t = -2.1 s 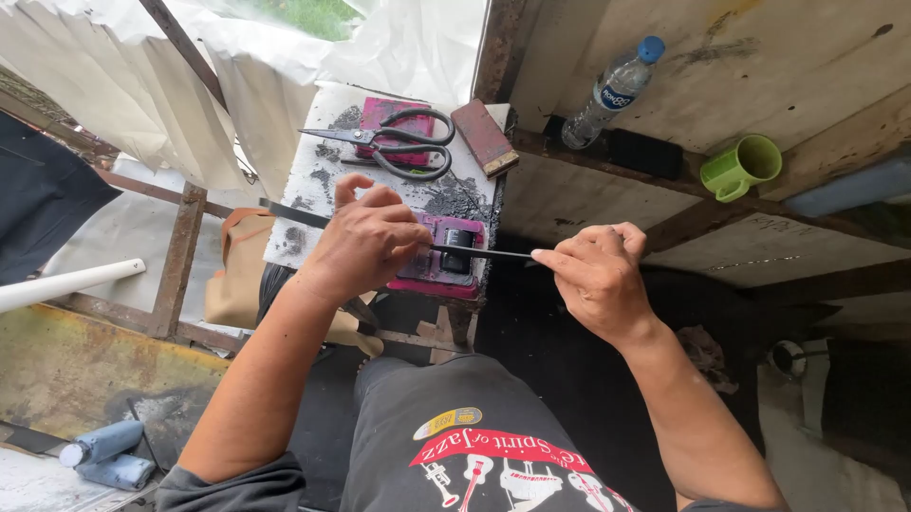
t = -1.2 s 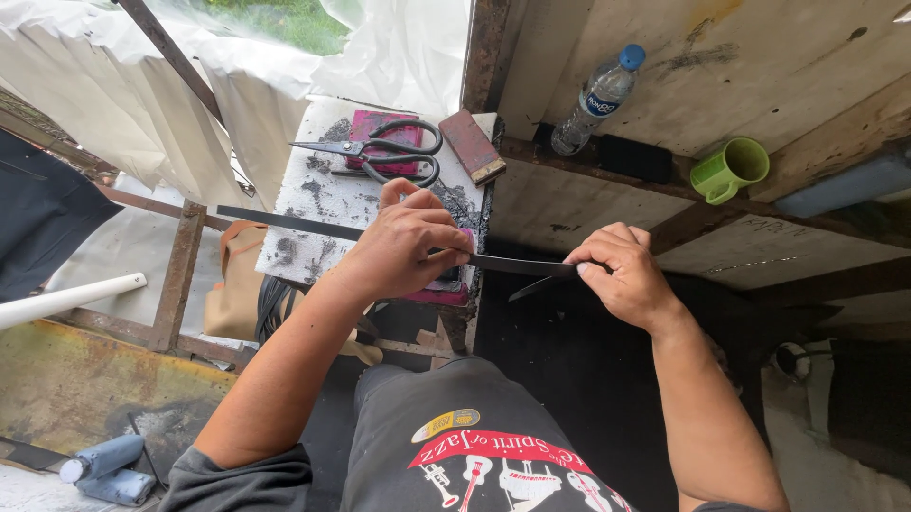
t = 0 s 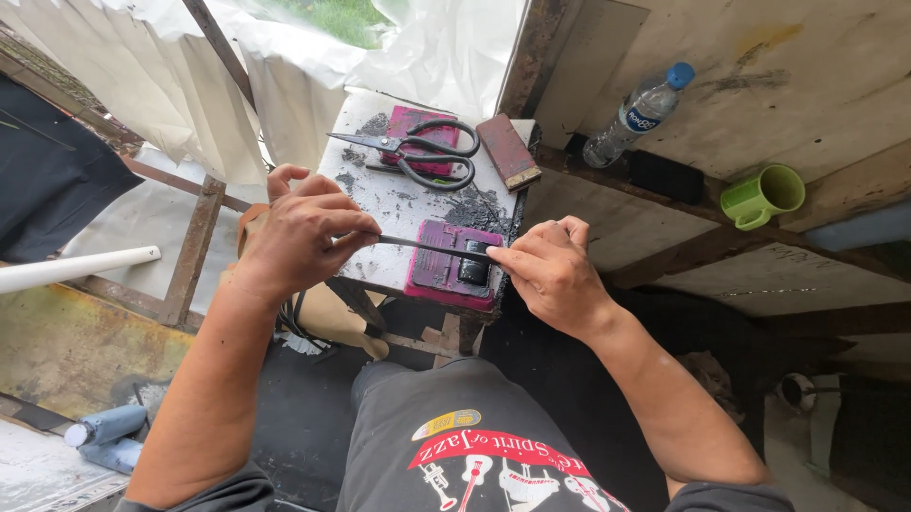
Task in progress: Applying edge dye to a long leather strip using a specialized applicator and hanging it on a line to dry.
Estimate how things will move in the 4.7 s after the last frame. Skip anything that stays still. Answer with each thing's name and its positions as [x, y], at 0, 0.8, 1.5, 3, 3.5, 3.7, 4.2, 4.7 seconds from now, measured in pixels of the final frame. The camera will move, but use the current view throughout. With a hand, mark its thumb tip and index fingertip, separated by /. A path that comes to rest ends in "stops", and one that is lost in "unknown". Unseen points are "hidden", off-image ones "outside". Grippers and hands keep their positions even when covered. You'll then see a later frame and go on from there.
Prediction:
long black leather strip: [441, 250] [493, 263] [538, 266] [456, 255] [438, 254] [448, 258] [515, 269] [547, 272]
left hand: [375, 233]/[379, 229] [418, 243]/[417, 246] [475, 257]/[475, 256] [385, 243]/[384, 237] [363, 238]/[369, 235] [382, 243]/[383, 242] [443, 250]/[440, 253] [476, 262]/[478, 261]
right hand: [504, 261]/[491, 255] [549, 270]/[530, 270] [598, 276]/[589, 275] [515, 265]/[502, 257] [493, 260]/[478, 260] [510, 263]/[493, 263] [574, 280]/[554, 280] [602, 283]/[588, 281]

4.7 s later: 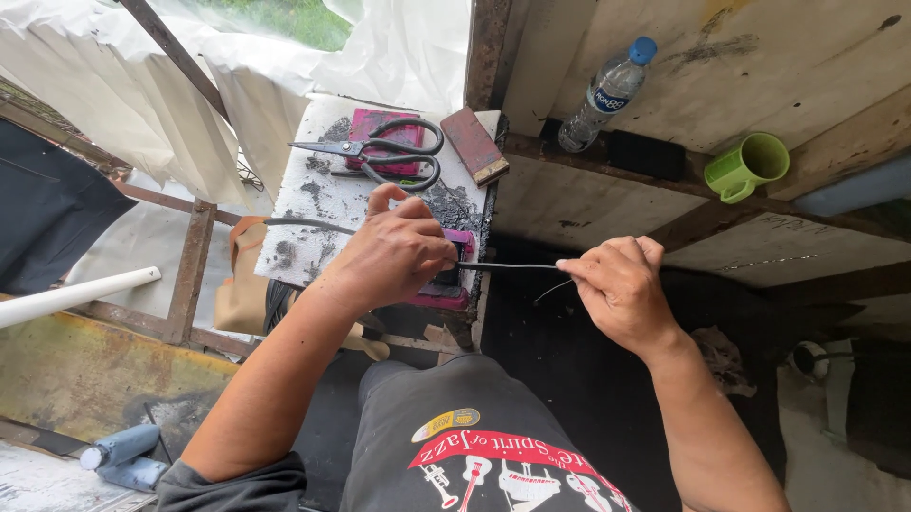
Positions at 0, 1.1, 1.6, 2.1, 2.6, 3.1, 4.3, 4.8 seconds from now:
long black leather strip: [520, 266] [483, 261] [433, 255] [423, 256] [475, 260] [517, 264] [506, 271] [465, 261]
left hand: [446, 262]/[448, 260] [448, 256]/[443, 249] [355, 246]/[357, 243] [351, 244]/[352, 246] [395, 250]/[391, 251] [440, 254]/[436, 257] [471, 264]/[469, 256] [386, 252]/[385, 245]
right hand: [577, 272]/[562, 271] [512, 261]/[497, 255] [488, 256]/[475, 252] [482, 257]/[461, 256] [531, 262]/[508, 264] [576, 266]/[560, 268] [539, 271]/[525, 269] [510, 265]/[500, 263]

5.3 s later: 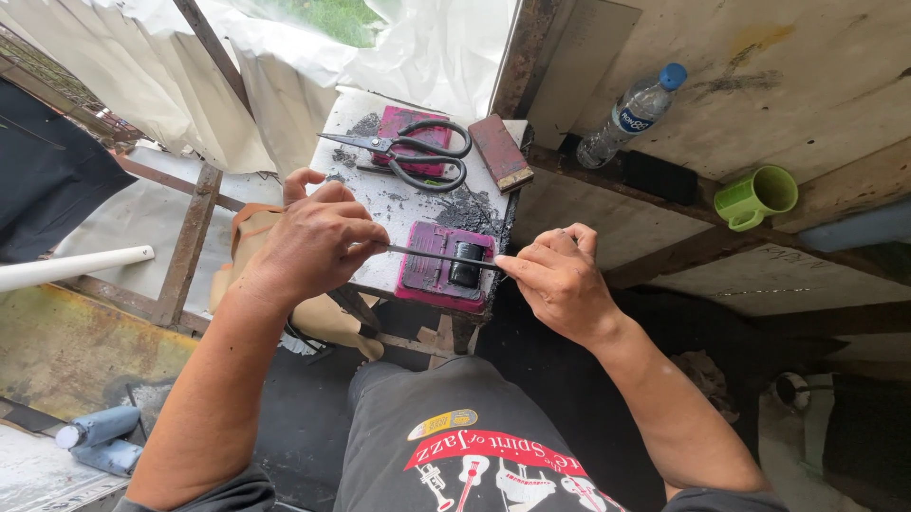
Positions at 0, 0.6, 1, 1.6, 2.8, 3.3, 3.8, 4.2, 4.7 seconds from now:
long black leather strip: [463, 260] [502, 267] [537, 275] [564, 283] [614, 276] [602, 249] [582, 245] [578, 243] [595, 247]
left hand: [383, 241]/[387, 240] [423, 252]/[420, 252] [452, 257]/[453, 263] [482, 268]/[482, 269] [523, 276]/[522, 270] [492, 252]/[487, 259] [476, 245]/[480, 250] [479, 249]/[483, 253] [494, 252]/[495, 261]
right hand: [510, 266]/[499, 265] [551, 273]/[540, 274] [585, 281]/[577, 283] [618, 289]/[606, 292] [679, 285]/[673, 289] [663, 257]/[649, 266] [645, 245]/[625, 259] [641, 246]/[623, 260] [651, 251]/[635, 259]

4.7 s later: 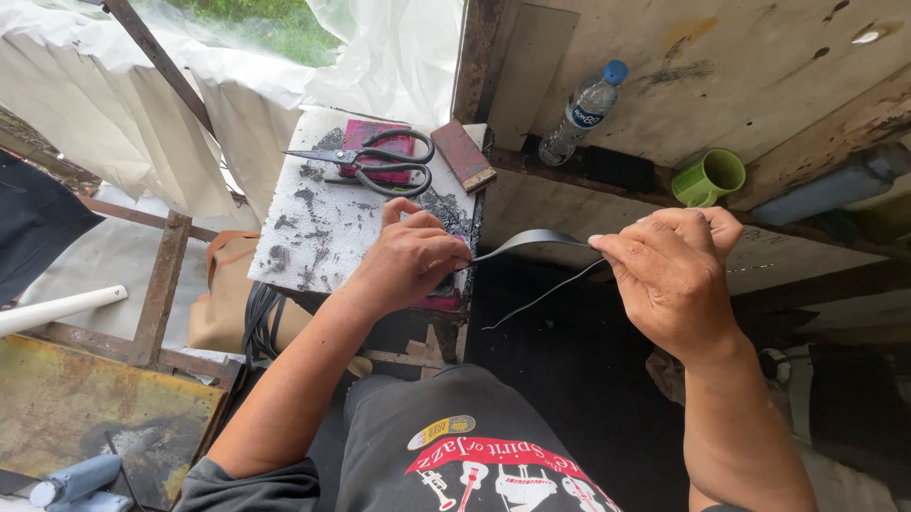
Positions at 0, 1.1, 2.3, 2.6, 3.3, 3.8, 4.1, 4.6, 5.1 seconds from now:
long black leather strip: [555, 238] [638, 346] outside outside outside outside outside outside outside
left hand: [463, 252]/[464, 260] [556, 296]/[558, 291] outside outside outside unknown
right hand: [605, 235]/[590, 244] [691, 364]/[672, 349] outside outside outside unknown

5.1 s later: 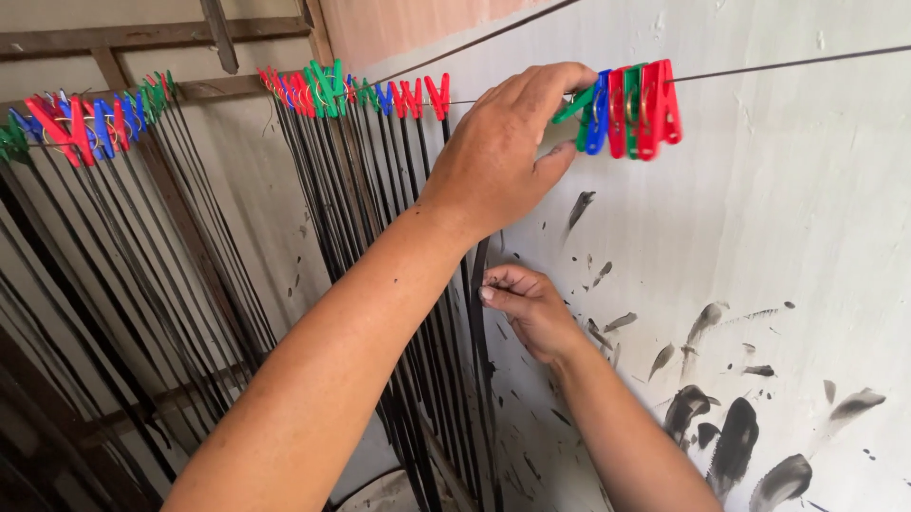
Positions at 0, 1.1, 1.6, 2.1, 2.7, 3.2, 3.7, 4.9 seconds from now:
long black leather strip: [485, 370] [510, 370] [533, 357] [540, 342] [547, 341] [537, 335] [514, 330] [494, 332]
green plastic clothespin: [575, 108] [524, 108] [518, 130] [513, 138] [517, 136] [546, 109] [507, 109] [466, 114]
left hand: [566, 145]/[591, 86] [435, 110]/[490, 96] [468, 94]/[500, 106] [485, 89]/[505, 106] [489, 92]/[506, 112] [551, 87]/[545, 71] [520, 84]/[507, 99] [468, 92]/[463, 105]
right hand: [484, 295]/[481, 284] [492, 273]/[492, 254] [521, 260]/[522, 238] [528, 244]/[529, 224] [526, 238]/[524, 215] [523, 230]/[520, 210] [518, 244]/[509, 223] [511, 307]/[487, 295]

